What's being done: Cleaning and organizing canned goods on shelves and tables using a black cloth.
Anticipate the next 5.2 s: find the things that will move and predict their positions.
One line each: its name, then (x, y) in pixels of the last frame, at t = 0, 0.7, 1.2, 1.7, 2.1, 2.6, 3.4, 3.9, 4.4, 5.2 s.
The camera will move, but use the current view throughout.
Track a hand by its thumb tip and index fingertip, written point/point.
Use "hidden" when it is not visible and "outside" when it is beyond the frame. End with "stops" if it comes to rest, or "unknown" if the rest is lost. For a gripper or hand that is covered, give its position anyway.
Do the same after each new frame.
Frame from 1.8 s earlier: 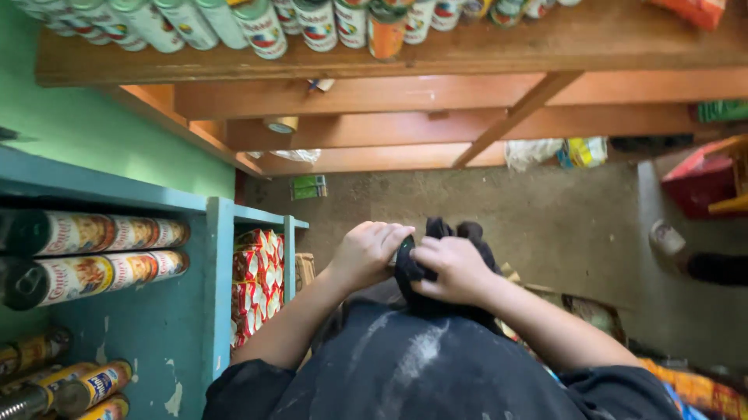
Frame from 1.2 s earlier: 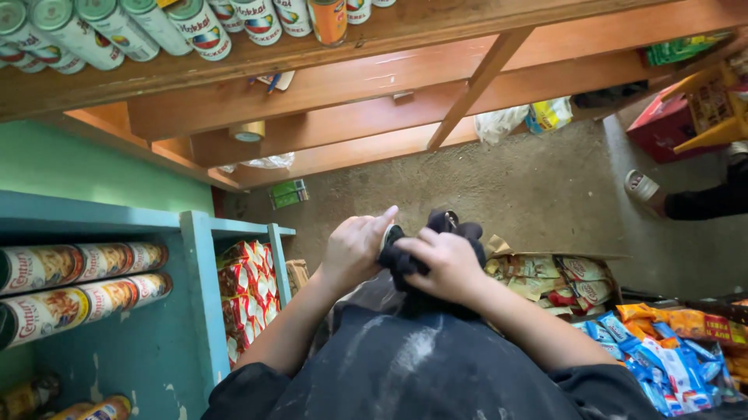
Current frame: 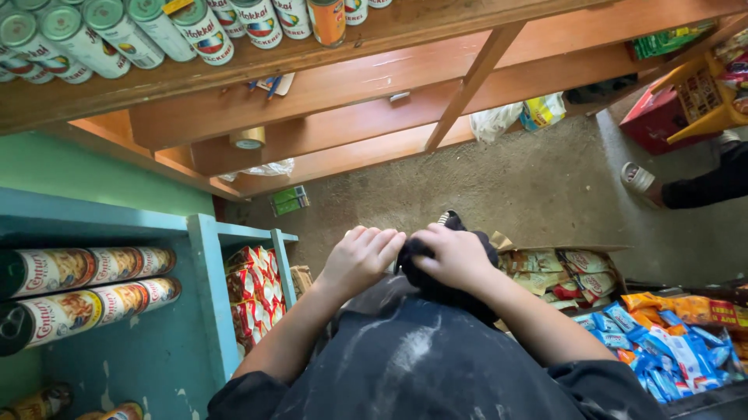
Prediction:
small can with green lid: (394, 264) (406, 263) (420, 268) (423, 261) (416, 249) (393, 238) (395, 263) (389, 283) (383, 292) (384, 277)
black cloth: (446, 264) (454, 267) (465, 273) (472, 277) (465, 276) (427, 283) (409, 313) (401, 333) (404, 342) (390, 334)
left hand: (389, 249)/(403, 234) (401, 252)/(416, 237) (421, 253)/(432, 234) (422, 251)/(435, 226) (410, 249)/(430, 214) (386, 241)/(422, 217) (398, 258)/(432, 245) (387, 277)/(424, 269) (371, 296)/(417, 281) (371, 287)/(411, 268)
right hand: (416, 267)/(413, 246) (423, 278)/(423, 258) (439, 265)/(439, 244) (439, 272)/(442, 253) (433, 259)/(441, 242) (399, 257)/(416, 242) (397, 276)/(417, 271) (391, 297)/(410, 295) (393, 309)/(411, 304) (373, 304)/(394, 297)

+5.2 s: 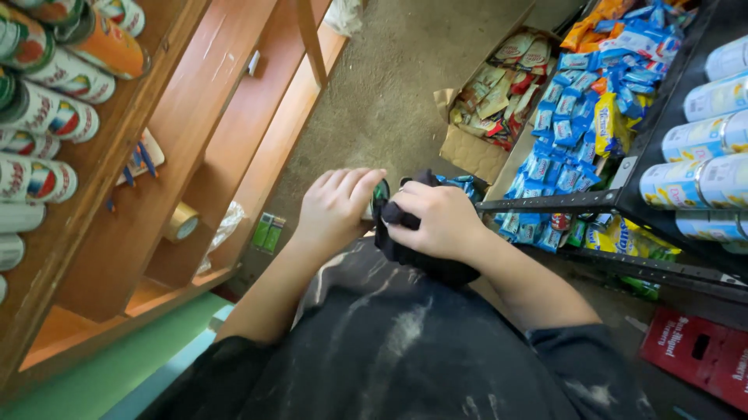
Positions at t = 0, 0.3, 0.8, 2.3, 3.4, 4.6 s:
small can with green lid: (375, 202) (371, 209) (381, 211) (353, 206) (349, 215) (357, 216)
black cloth: (423, 236) (422, 227) (439, 220) (409, 209) (399, 220) (409, 226)
left hand: (376, 219)/(385, 172) (370, 224)/(381, 177) (377, 220)/(389, 177) (350, 219)/(361, 170) (353, 219)/(352, 176) (361, 212)/(367, 175)
right hand: (389, 229)/(398, 207) (386, 229)/(391, 207) (398, 220)/(406, 199) (369, 213)/(380, 189) (364, 226)/(372, 206) (369, 225)/(387, 210)

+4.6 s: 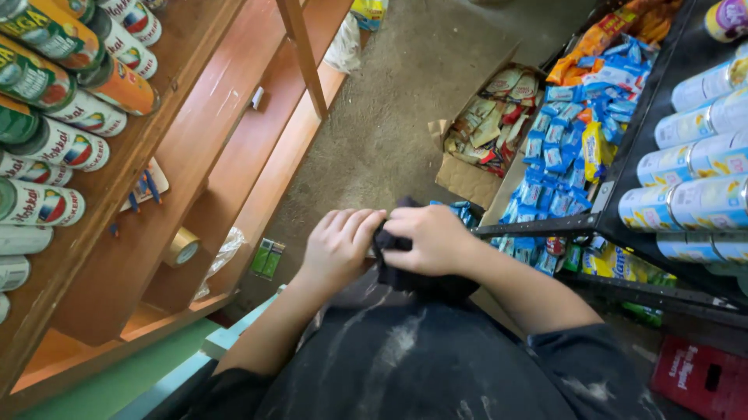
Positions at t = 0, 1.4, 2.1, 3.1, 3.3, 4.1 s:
small can with green lid: (372, 249) (391, 253) (409, 280) (412, 296) stops
black cloth: (421, 258) (448, 258) (484, 264) (473, 275) (479, 267) (466, 271)
left hand: (375, 244)/(381, 210) (387, 254)/(405, 217) (403, 275)/(420, 240) (414, 296)/(430, 253) (412, 290)/(426, 247) (406, 285)/(427, 248)
right hand: (382, 257)/(400, 242) (403, 259)/(422, 243) (427, 305)/(443, 286) (429, 322)/(446, 301) (432, 300)/(451, 285) (421, 299)/(445, 282)

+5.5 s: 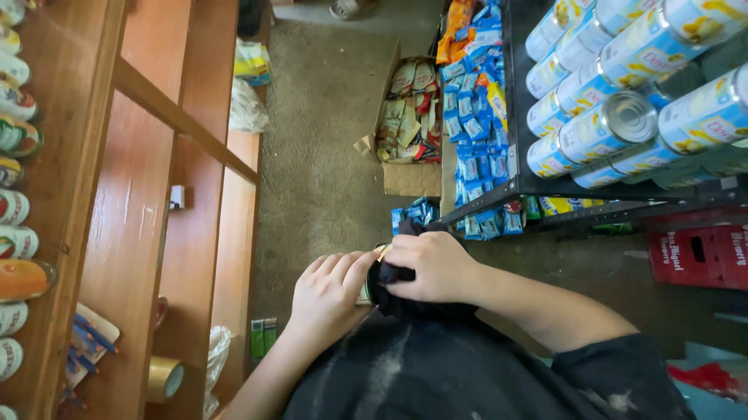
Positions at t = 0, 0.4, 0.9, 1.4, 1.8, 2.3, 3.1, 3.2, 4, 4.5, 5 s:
small can with green lid: (366, 289) (367, 289) (368, 291) (402, 288) (454, 264) (507, 244) (536, 250) (540, 246) (538, 251) (539, 251) (545, 254)
black cloth: (418, 278) (423, 281) (416, 276) (459, 266) (537, 253) (561, 250) (582, 252) (582, 255) (594, 250) (599, 252) (594, 257)
left hand: (374, 292)/(375, 246) (374, 297)/(381, 254) (371, 302)/(381, 252) (402, 307)/(416, 259) (459, 283)/(485, 229) (501, 258)/(527, 207) (532, 256)/(556, 217) (532, 256)/(558, 217) (537, 258)/(561, 218) stops
right hand: (388, 283)/(384, 263) (392, 294)/(400, 274) (388, 291)/(399, 269) (414, 300)/(426, 272) (479, 278)/(489, 251) (523, 241)/(530, 214) (549, 252)/(553, 235) (546, 266)/(552, 246) (558, 254)/(564, 235) stops

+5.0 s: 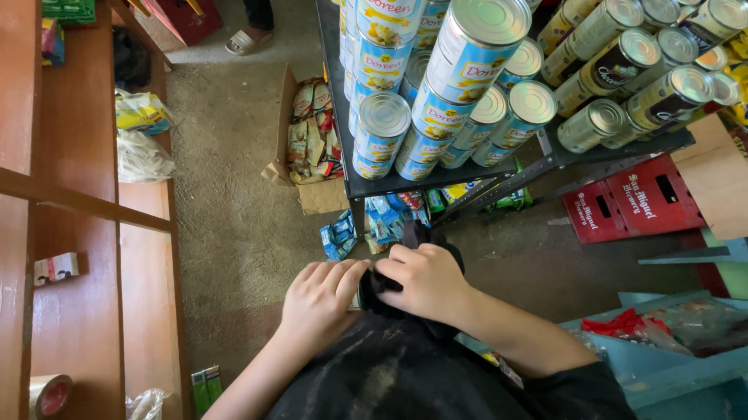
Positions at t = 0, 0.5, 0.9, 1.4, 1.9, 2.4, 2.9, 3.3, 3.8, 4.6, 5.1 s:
small can with green lid: (356, 296) (356, 291) (361, 300) (357, 300) (359, 306) (363, 311) (363, 307) (361, 303) (358, 306) (366, 309) (372, 310)
black cloth: (411, 286) (407, 286) (412, 281) (411, 287) (409, 287) (405, 295) (408, 297) (408, 297) (408, 302) (410, 291) (418, 288)
left hand: (360, 299)/(365, 259) (349, 299)/(364, 257) (357, 309)/(371, 262) (355, 312)/(365, 267) (355, 311)/(365, 271) (357, 315)/(368, 277) (357, 317)/(368, 270) (355, 314)/(364, 265) (356, 315)/(361, 265) (358, 302)/(369, 270) (367, 320)/(376, 274)
right hand: (382, 292)/(382, 273) (374, 303)/(380, 283) (376, 298)/(380, 277) (379, 301)/(379, 279) (381, 303)/(379, 279) (376, 325)/(378, 299) (379, 304)/(373, 281) (379, 296)/(370, 276) (382, 308)/(377, 290) (384, 313)/(381, 291) (391, 318)/(384, 297)

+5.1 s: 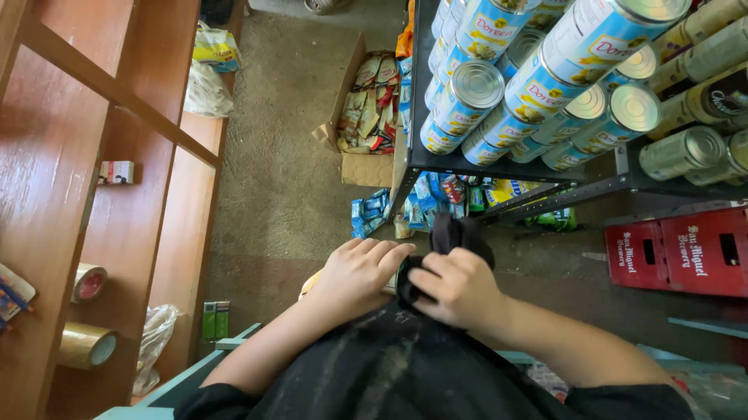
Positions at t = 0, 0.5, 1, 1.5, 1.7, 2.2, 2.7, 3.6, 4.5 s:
small can with green lid: (395, 279) (385, 266) (384, 267) (377, 268) (381, 271) (389, 261) (380, 268) (378, 260) (382, 265)
black cloth: (444, 268) (432, 267) (431, 272) (427, 285) (429, 285) (434, 312) (423, 272) (424, 268) (429, 275)
left hand: (386, 287)/(407, 244) (380, 278)/(398, 226) (379, 278)/(393, 221) (377, 279)/(392, 221) (380, 282)/(394, 224) (402, 279)/(399, 215) (379, 274)/(391, 217) (376, 270)/(389, 212) (377, 271)/(396, 219)
right hand: (410, 292)/(409, 270) (404, 263)/(402, 238) (397, 270)/(397, 248) (394, 269)/(401, 252) (400, 266)/(404, 249) (393, 285)/(402, 268) (401, 266)/(396, 245) (395, 262)/(399, 241) (397, 263)/(407, 248)

